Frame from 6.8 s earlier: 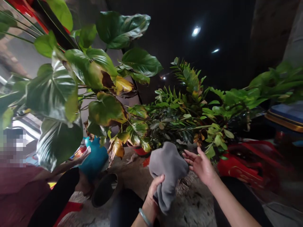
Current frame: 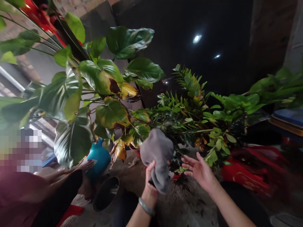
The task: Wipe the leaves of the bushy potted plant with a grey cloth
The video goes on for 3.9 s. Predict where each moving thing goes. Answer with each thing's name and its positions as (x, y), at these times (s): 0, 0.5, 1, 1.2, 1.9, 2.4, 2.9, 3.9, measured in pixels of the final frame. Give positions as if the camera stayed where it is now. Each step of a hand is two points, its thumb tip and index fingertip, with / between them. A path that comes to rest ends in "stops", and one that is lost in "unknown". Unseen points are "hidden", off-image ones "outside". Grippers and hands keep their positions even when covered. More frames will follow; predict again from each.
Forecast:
grey cloth: (158, 156) (175, 149) (173, 141) (182, 173) (173, 142) (167, 157) (160, 179) (153, 163)
left hand: (158, 160)/(163, 161) (175, 157)/(177, 156) (173, 148)/(174, 147) (179, 177)/(179, 173) (168, 153)/(169, 148) (163, 164)/(162, 158) (156, 182)/(155, 186) (153, 171)/(153, 172)

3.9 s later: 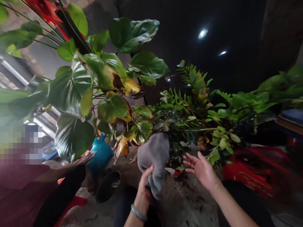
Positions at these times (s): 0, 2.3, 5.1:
grey cloth: (155, 160) (179, 167) (154, 154)
left hand: (155, 167)/(155, 169) (180, 167)/(178, 164) (155, 156)/(155, 155)
right hand: (196, 151)/(186, 154) (202, 150)/(189, 154) (198, 151)/(188, 155)

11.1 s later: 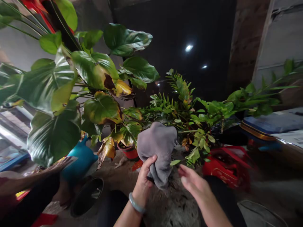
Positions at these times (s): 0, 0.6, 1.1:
grey cloth: (158, 149) (161, 158) (172, 134)
right hand: (183, 176)/(178, 168) (160, 168)/(164, 161) (172, 144)/(174, 140)

